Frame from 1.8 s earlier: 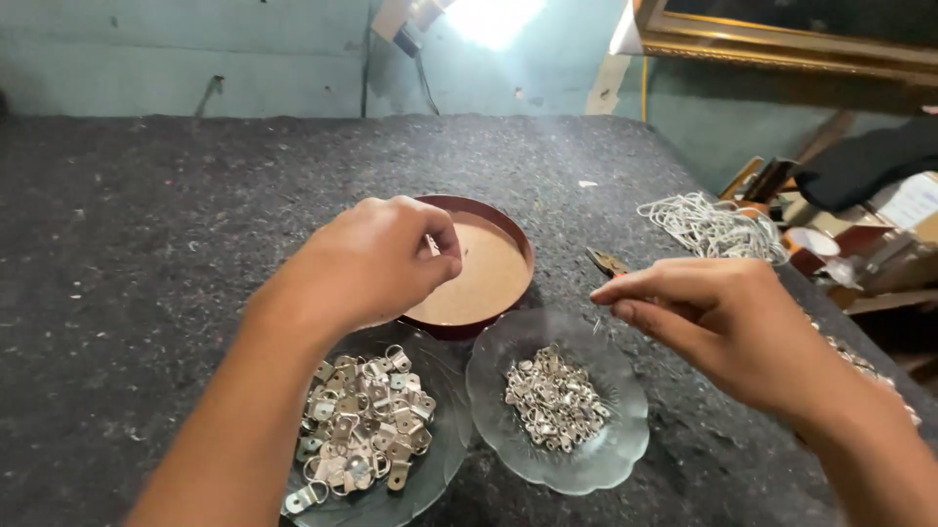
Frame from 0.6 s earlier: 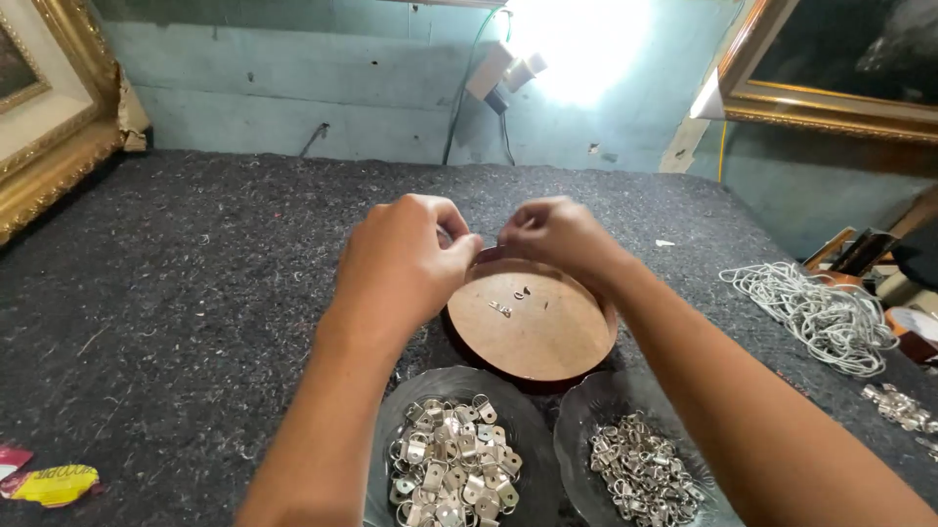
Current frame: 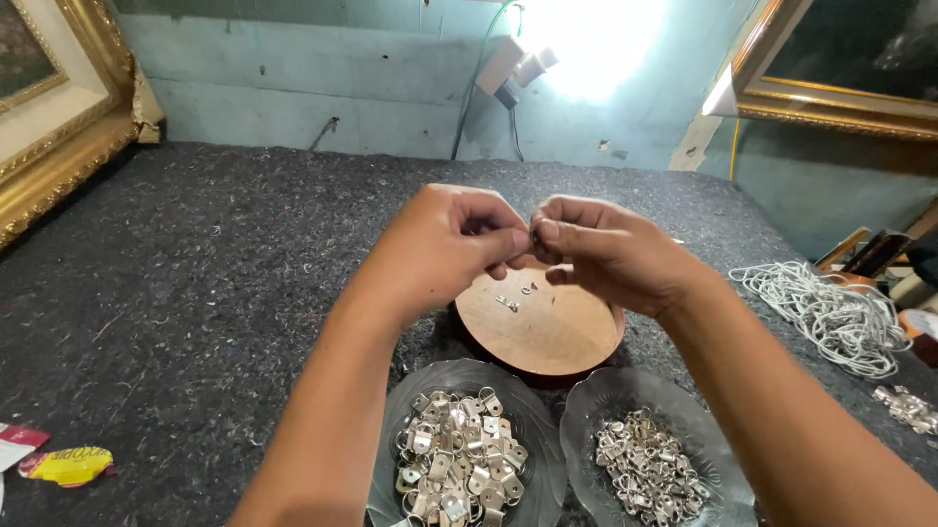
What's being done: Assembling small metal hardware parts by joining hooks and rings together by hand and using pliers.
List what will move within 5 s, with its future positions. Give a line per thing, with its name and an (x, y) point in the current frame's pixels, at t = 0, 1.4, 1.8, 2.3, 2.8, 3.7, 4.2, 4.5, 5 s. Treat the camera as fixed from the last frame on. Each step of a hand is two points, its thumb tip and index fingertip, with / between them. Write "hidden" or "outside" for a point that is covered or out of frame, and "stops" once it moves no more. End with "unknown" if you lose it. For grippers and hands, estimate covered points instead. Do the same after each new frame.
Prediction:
small folded metal hanger plate: (531, 237) (520, 229) (543, 240) (639, 275) (651, 298) (639, 298) (641, 300) (639, 297) (627, 284)
small metal ring: (526, 290) hidden hidden (654, 279) (652, 297) (644, 301) hidden hidden hidden
left hand: (516, 241)/(531, 244) (511, 240)/(492, 225) (526, 240)/(535, 228) (617, 281)/(613, 265) (634, 292)/(640, 300) (627, 296)/(635, 298) (636, 304)/(636, 308) (623, 293)/(628, 298) (615, 280)/(620, 280)
right hand: (532, 228)/(532, 240) (510, 298)/(512, 281) (539, 259)/(536, 255) (664, 280)/(648, 271) (665, 298)/(651, 278) (650, 299)/(629, 307) (636, 308)/(627, 319) (645, 308)/(626, 310) (636, 310)/(617, 290)

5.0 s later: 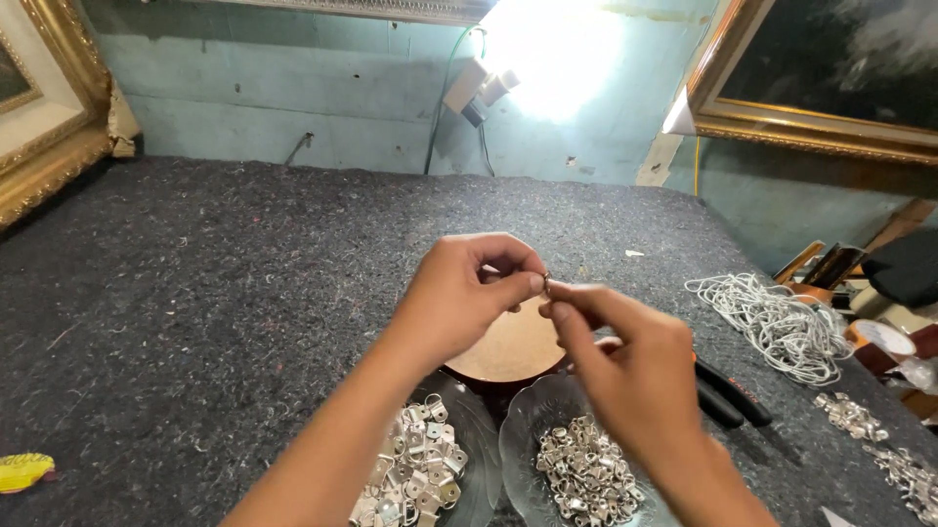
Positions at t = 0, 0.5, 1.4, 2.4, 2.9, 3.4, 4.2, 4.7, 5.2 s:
round red-rimmed tray: (506, 334) (506, 334) (506, 334) (506, 334) (506, 334) (506, 334) (506, 334) (506, 334) (484, 291)
small folded metal hanger plate: (545, 285) (562, 312) (577, 305) (583, 293) (564, 292) (581, 309) hidden hidden hidden
small metal ring: hidden hidden (585, 302) (573, 296) (567, 294) hidden hidden hidden hidden
left hand: (539, 283)/(543, 283) (563, 310)/(557, 318) (565, 293)/(570, 287) (562, 296)/(587, 294) (556, 277)/(558, 293) (578, 294)/(577, 318) (490, 269)/(503, 270) (451, 260)/(467, 256) (437, 254)/(450, 242)
right hand: (557, 311)/(543, 293) (565, 326)/(560, 312) (586, 313)/(569, 304) (591, 295)/(581, 300) (570, 301)/(558, 305) (584, 311)/(604, 330) (642, 388)/(612, 365) (604, 328)/(547, 329) (496, 348)/(512, 325)

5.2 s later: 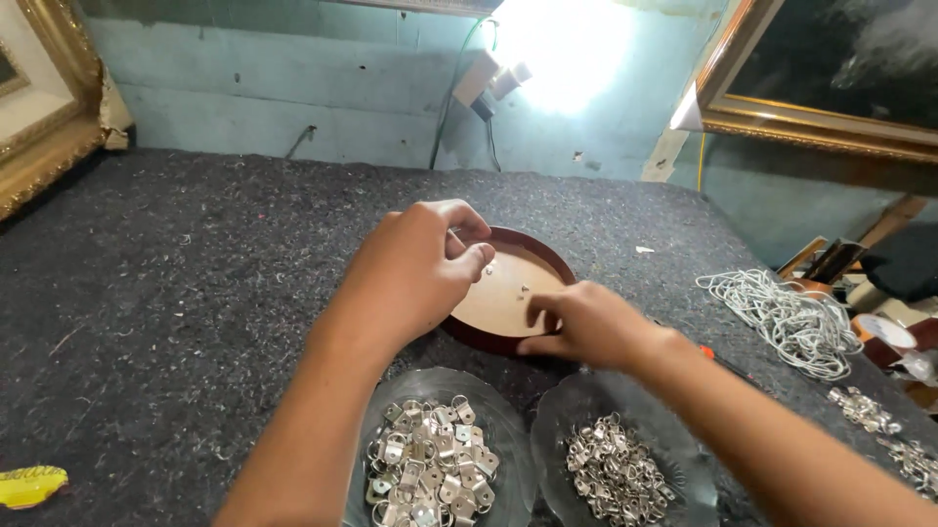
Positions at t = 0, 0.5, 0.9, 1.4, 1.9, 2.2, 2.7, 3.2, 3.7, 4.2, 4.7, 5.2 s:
round red-rimmed tray: (506, 291) (501, 321) stops
small folded metal hanger plate: (499, 309) (499, 309) (544, 284) (603, 253) (663, 220) (668, 223) (656, 231) (651, 237) (635, 244) (620, 253) (636, 232) (769, 361)
small metal ring: hidden hidden (418, 305) (418, 305) hidden hidden hidden hidden hidden (461, 309) (497, 305) (591, 295)
left hand: (477, 257)/(485, 243) (443, 248)/(457, 241) (435, 249)/(445, 243) (431, 277)/(436, 277) (395, 294)/(412, 301) (403, 295)/(409, 293) (420, 326)/(417, 291) (447, 323)/(435, 312) (441, 320)/(453, 314) (423, 320)/(457, 309) (551, 286)/(548, 286) (585, 292)/(566, 261)
right hand: (518, 349)/(532, 325) (511, 277)/(503, 272) (520, 314)/(523, 309) (544, 306)/(528, 302) (639, 227)/(629, 218) (640, 229)/(631, 220) (626, 236)/(615, 225) (620, 240)/(610, 230) (602, 251)/(592, 243) (589, 258)/(579, 249) (600, 237)/(595, 229) (674, 306)/(665, 292)

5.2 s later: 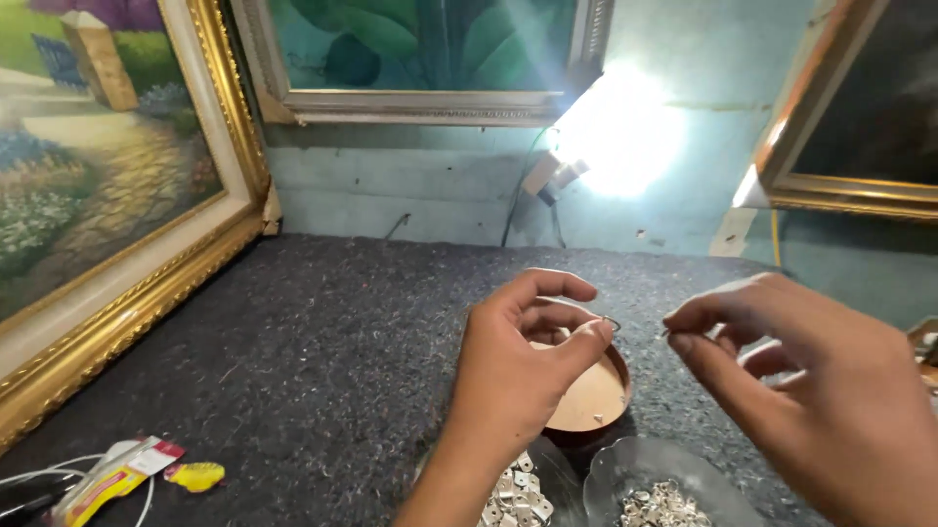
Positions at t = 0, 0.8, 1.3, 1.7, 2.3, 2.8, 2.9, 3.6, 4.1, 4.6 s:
small folded metal hanger plate: (667, 334) (704, 358) (698, 371) (723, 418) (683, 332) (661, 360) (664, 358) (664, 360) (674, 347) (675, 351)
small metal ring: (611, 325) (691, 356) (688, 375) (719, 424) (678, 324) (659, 360) (662, 358) (662, 358) hidden hidden
left hand: (607, 323)/(595, 303) (676, 371)/(689, 342) (684, 365)/(694, 368) (711, 405)/(720, 407) (658, 351)/(689, 337) (652, 351)/(651, 361) (652, 351)/(654, 361) (651, 351)/(662, 355) (668, 348)/(669, 353) (670, 351)/(670, 351)
right hand: (680, 338)/(675, 328) (708, 374)/(724, 370) (696, 383)/(701, 369) (726, 403)/(721, 392) (685, 344)/(678, 337) (659, 370)/(650, 364) (663, 369)/(652, 364) (660, 369)/(654, 366) (674, 360)/(663, 359) (676, 361)/(667, 360)

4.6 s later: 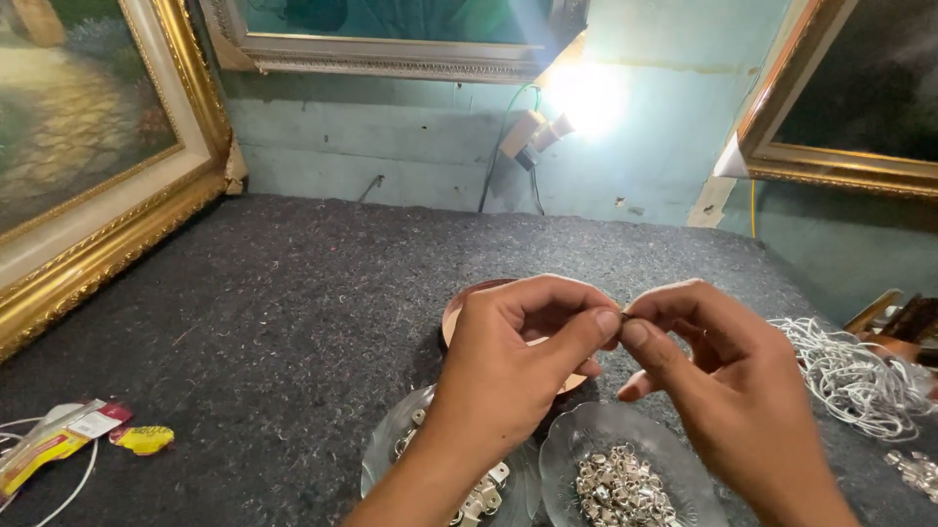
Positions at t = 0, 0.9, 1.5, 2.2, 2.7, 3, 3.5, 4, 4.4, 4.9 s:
orange and black pliers: (819, 460) (819, 460) (819, 460) (819, 460) (731, 404) (727, 398) (601, 320) (594, 325) (593, 323) (601, 329)
small folded metal hanger plate: (623, 318) (632, 311) (616, 308) (604, 299) (565, 301) (546, 302) (528, 288) (519, 281) (513, 283) (525, 294)
small metal ring: hidden hidden hidden (601, 296) (561, 301) (542, 303) (523, 287) (513, 281) hidden hidden
left hand: (615, 317)/(616, 317) (622, 315)/(628, 317) (611, 304)/(608, 320) (595, 303)/(599, 306) (558, 300)/(546, 309) (550, 318)/(536, 294) (518, 285)/(529, 278) (500, 280)/(511, 256) (504, 289)/(520, 251) (511, 298)/(532, 262)
right hand: (624, 328)/(616, 328) (637, 320)/(629, 330) (624, 313)/(615, 333) (613, 307)/(608, 330) (712, 387)/(732, 398) (715, 411)/(730, 432) (597, 353)/(615, 362) (583, 358)/(596, 313) (585, 360)/(602, 337) (587, 354)/(611, 325)

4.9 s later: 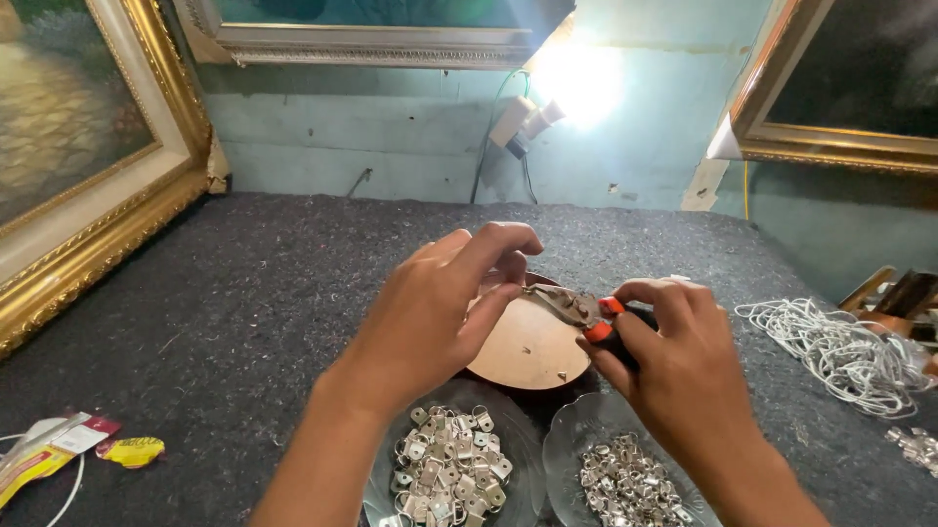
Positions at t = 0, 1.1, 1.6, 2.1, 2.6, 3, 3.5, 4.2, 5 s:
round red-rimmed tray: (525, 337) (525, 337) (525, 337) (525, 337) (525, 337) (525, 337) (525, 337) (513, 330) (183, 423)
orange and black pliers: (604, 321) (604, 317) (603, 317) (604, 328) (618, 327) (709, 345) (708, 364) (701, 362) (701, 362)
small folded metal hanger plate: (525, 288) (532, 286) (531, 287) (534, 288) (517, 283) (568, 316) hidden hidden hidden
small metal ring: hidden hidden hidden hidden (509, 283) (560, 314) hidden hidden hidden
left hand: (511, 293)/(532, 255) (519, 292)/(537, 255) (515, 291)/(539, 256) (528, 288)/(539, 257) (498, 281)/(504, 253) (556, 311)/(548, 283) (620, 397)/(644, 380) (443, 326)/(440, 329) (93, 427)/(39, 392)
right hand: (589, 346)/(613, 316) (594, 345)/(620, 332) (594, 345)/(621, 336) (591, 355)/(609, 334) (602, 355)/(610, 344) (700, 367)/(728, 383) (700, 385)/(735, 398) (688, 391)/(732, 393) (681, 387)/(733, 390)

